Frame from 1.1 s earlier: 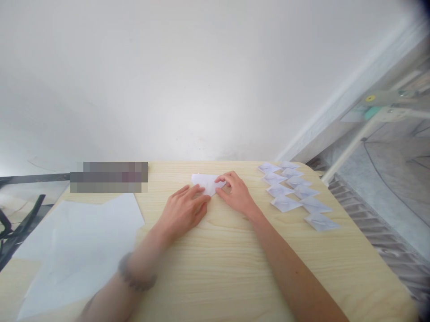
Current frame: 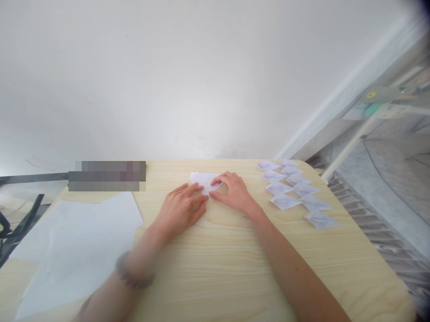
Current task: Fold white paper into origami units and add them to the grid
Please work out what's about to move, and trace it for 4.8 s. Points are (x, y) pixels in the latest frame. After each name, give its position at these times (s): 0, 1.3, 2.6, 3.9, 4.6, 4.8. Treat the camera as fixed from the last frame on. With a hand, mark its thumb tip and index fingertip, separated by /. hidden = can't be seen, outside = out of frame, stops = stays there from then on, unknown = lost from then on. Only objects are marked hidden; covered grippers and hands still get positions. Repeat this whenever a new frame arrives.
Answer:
left hand: (204, 203)/(209, 200) (204, 203)/(211, 199) (206, 203)/(215, 197) (200, 193)/(197, 178) (204, 197)/(200, 181) (204, 197)/(199, 180)
right hand: (213, 193)/(213, 186) (219, 187)/(213, 181) (228, 182)/(216, 178) (210, 190)/(210, 177) (216, 184)/(211, 178) (217, 184)/(211, 178)

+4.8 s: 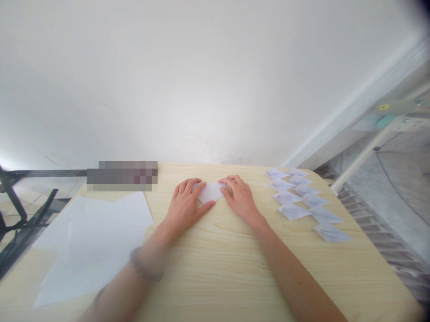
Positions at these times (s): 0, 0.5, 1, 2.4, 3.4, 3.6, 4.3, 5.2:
left hand: (212, 202)/(208, 184) (213, 202)/(208, 184) (208, 199)/(205, 182) (207, 198)/(204, 193) (203, 197)/(205, 179) (203, 196)/(206, 186) (205, 198)/(213, 191) (206, 196)/(209, 192)
right hand: (224, 189)/(219, 182) (219, 193)/(218, 182) (216, 194)/(219, 180) (217, 196)/(216, 191) (220, 196)/(216, 180) (219, 196)/(214, 186) (220, 193)/(217, 196) (221, 193)/(222, 189)

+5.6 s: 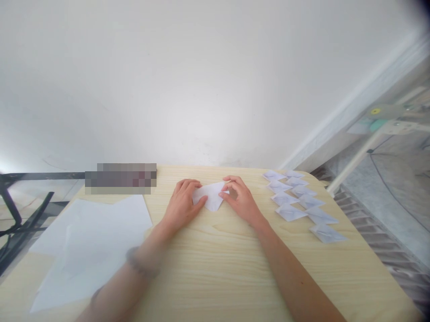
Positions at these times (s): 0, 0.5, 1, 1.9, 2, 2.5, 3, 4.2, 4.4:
left hand: (205, 197)/(204, 188) (209, 195)/(201, 180) (210, 199)/(204, 182) (210, 197)/(209, 180) (212, 198)/(208, 181) (208, 193)/(202, 179) (205, 191)/(201, 182) (206, 194)/(206, 179) (203, 193)/(203, 185)
right hand: (223, 194)/(223, 192) (219, 196)/(221, 181) (215, 199)/(217, 198) (224, 189)/(224, 186) (221, 192)/(223, 190) (223, 197)/(218, 187) (229, 196)/(217, 183) (227, 188)/(223, 189) (222, 192)/(221, 191)

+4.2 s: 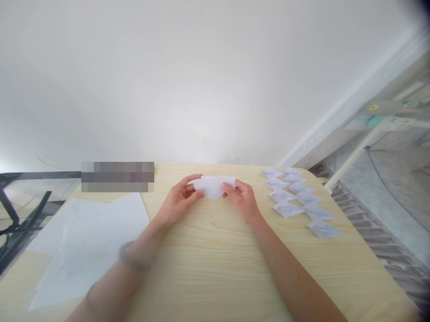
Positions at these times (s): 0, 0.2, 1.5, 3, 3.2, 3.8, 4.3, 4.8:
left hand: (204, 192)/(204, 177) (201, 191)/(201, 183) (200, 193)/(200, 194) (200, 192)/(199, 189) (200, 192)/(198, 189) (198, 197)/(204, 192) (200, 195)/(201, 193) (200, 195)/(202, 188)
right hand: (224, 185)/(221, 187) (220, 190)/(218, 189) (217, 193)/(216, 188) (219, 190)/(214, 186) (219, 190)/(214, 185) (222, 197)/(217, 197) (217, 190)/(214, 189) (220, 189)/(217, 186)

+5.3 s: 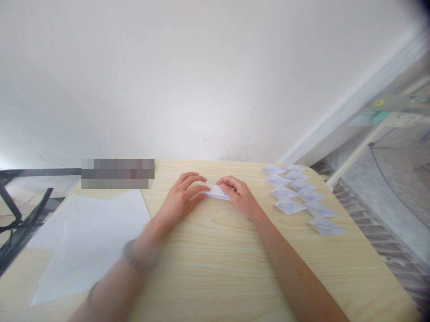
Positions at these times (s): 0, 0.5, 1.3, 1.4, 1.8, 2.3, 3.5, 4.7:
left hand: (205, 196)/(211, 191) (205, 196)/(212, 191) (204, 194)/(210, 189) (203, 193)/(209, 189) (199, 189)/(205, 187) (202, 190)/(206, 189) (203, 195)/(206, 194) (199, 193)/(200, 194)
right hand: (224, 186)/(217, 185) (221, 189)/(215, 189) (214, 194)/(209, 191) (214, 194)/(209, 192) (215, 191)/(214, 191) (213, 192)/(216, 193) (212, 195)/(209, 194) (223, 189)/(219, 188)

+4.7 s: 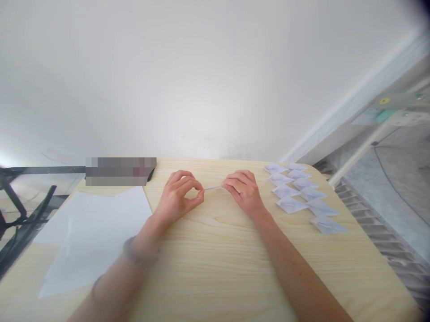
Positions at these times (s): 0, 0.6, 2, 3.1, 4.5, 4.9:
left hand: (201, 191)/(202, 192) (207, 194)/(210, 190) (205, 193)/(209, 191) (209, 199)/(211, 196) stops
right hand: (225, 187)/(221, 187) (217, 191)/(213, 190) (224, 185)/(221, 184) (227, 182)/(225, 174) (232, 185)/(225, 174) (233, 183)/(225, 174)

